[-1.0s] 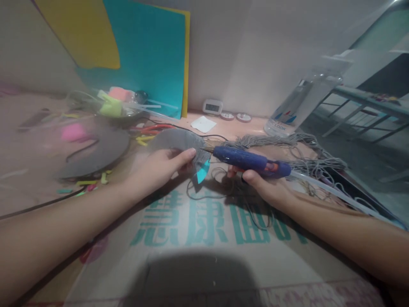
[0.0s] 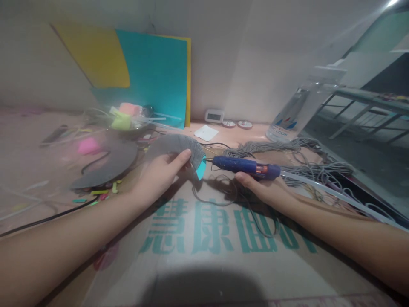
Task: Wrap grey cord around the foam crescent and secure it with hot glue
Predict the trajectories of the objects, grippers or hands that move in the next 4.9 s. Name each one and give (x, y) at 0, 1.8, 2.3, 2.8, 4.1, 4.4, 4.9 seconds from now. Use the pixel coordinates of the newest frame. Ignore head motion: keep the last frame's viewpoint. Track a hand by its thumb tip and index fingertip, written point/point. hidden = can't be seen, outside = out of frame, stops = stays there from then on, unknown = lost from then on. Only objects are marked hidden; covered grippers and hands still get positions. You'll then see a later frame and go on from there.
blue hot glue gun: (244, 167) (248, 92) (220, 121) stops
left hand: (191, 151)/(187, 169) (192, 152)/(186, 172) (192, 151)/(185, 171) (192, 151)/(184, 172) (196, 158)/(188, 172) stops
right hand: (234, 173)/(233, 173) (245, 104)/(244, 120) (219, 130)/(223, 130) unknown

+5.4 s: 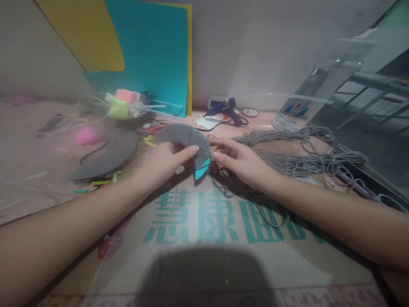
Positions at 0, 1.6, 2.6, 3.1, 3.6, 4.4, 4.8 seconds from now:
cord-wrapped teal foam crescent: (187, 136) (197, 128) (199, 131) (200, 132) (204, 134) (204, 134) (197, 135)
left hand: (198, 147)/(192, 156) (201, 161)/(203, 144) (203, 167)/(206, 153) (200, 163)/(203, 155) (203, 167)/(202, 158) (202, 148)/(193, 158) (200, 149)/(186, 163)
right hand: (210, 156)/(205, 147) (212, 158)/(213, 158) (212, 151)/(219, 159) (210, 155)/(216, 162) (207, 160)/(215, 168) (209, 157)/(216, 165) (210, 161)/(212, 161)

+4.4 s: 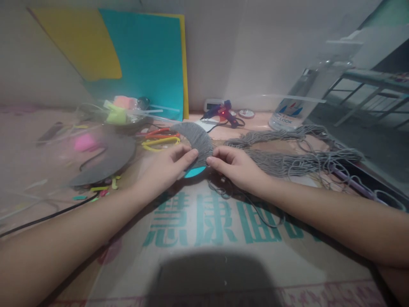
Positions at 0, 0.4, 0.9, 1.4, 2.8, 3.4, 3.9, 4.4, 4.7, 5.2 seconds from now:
cord-wrapped teal foam crescent: (199, 137) (193, 138) (192, 137) (193, 140) (186, 136) (186, 135) (183, 136) (188, 140) (184, 137) (181, 134)
loose grey cord: (220, 188) (220, 186) (220, 185) (220, 186) (217, 176) (213, 175) (218, 183) (221, 187) stops
left hand: (198, 151)/(190, 161) (196, 152)/(183, 166) (196, 151)/(183, 165) (199, 155)/(185, 165) (194, 146)/(184, 162) (195, 147)/(184, 162) (195, 146)/(183, 163) (199, 152)/(190, 168) (195, 148)/(186, 164) (194, 147)/(185, 164)
right hand: (205, 159)/(213, 167) (206, 163)/(208, 164) (209, 155)/(210, 163) (208, 157)/(211, 166) (231, 134)/(226, 146) (224, 170)/(218, 176) (208, 165)/(209, 172) (209, 163)/(210, 173) (213, 165)/(207, 162) (210, 163)/(208, 167)

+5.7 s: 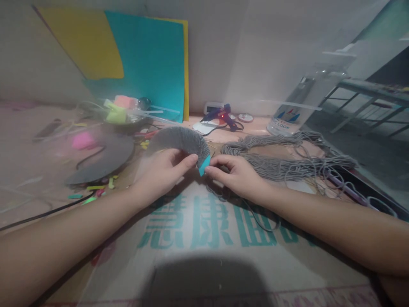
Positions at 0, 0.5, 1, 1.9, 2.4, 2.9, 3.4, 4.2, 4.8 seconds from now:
cord-wrapped teal foam crescent: (185, 139) (189, 137) (191, 138) (183, 146) (185, 140) (185, 138) (186, 140) (183, 138) (178, 148)
loose grey cord: (219, 191) (218, 189) (216, 189) (208, 173) (213, 184) (217, 187) (215, 181) (217, 179) (216, 184)
left hand: (199, 156)/(191, 169) (202, 158)/(193, 166) (204, 164)/(194, 168) (201, 151)/(204, 151) (195, 151)/(196, 155) (194, 149)/(194, 155) (194, 149)/(194, 155) (193, 149)/(186, 160) (197, 161)/(188, 171)
right hand: (205, 170)/(205, 175) (206, 167)/(209, 176) (207, 166)/(211, 176) (206, 177)/(211, 180) (211, 173)/(214, 163) (213, 168)/(206, 151) (218, 162)/(209, 156) (213, 158)/(210, 158) (216, 152)/(219, 165)

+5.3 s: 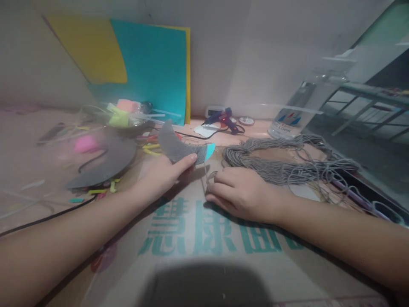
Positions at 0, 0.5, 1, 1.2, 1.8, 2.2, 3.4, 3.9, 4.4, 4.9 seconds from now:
blue hot glue gun: (221, 118) (221, 118) (221, 118) (221, 116) (230, 112) (224, 119) (248, 173) (243, 172) stops
left hand: (196, 155)/(186, 173) (202, 162)/(187, 177) (198, 158)/(190, 172) (198, 159)/(190, 173) (199, 159)/(191, 172) (199, 160)/(192, 173) (193, 155)/(184, 171) stops
right hand: (208, 200)/(214, 197) (246, 132)/(244, 133) (234, 127)/(232, 120) (222, 126)/(224, 125) (226, 127)/(225, 127) (220, 133)/(223, 133) (234, 181)/(241, 181) (232, 179)/(242, 181) stops

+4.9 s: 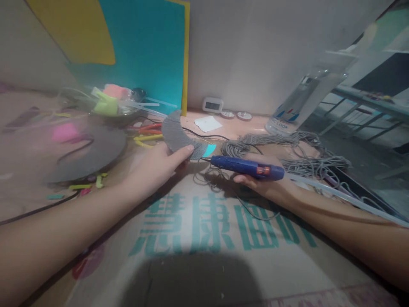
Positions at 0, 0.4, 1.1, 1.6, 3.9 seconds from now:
blue hot glue gun: (246, 167) (246, 167) (248, 165) (249, 163) (258, 156)
right hand: (229, 175)/(245, 177) (229, 177)/(244, 177) (232, 170)/(249, 173) (233, 170)/(243, 171) (242, 165)/(246, 166)

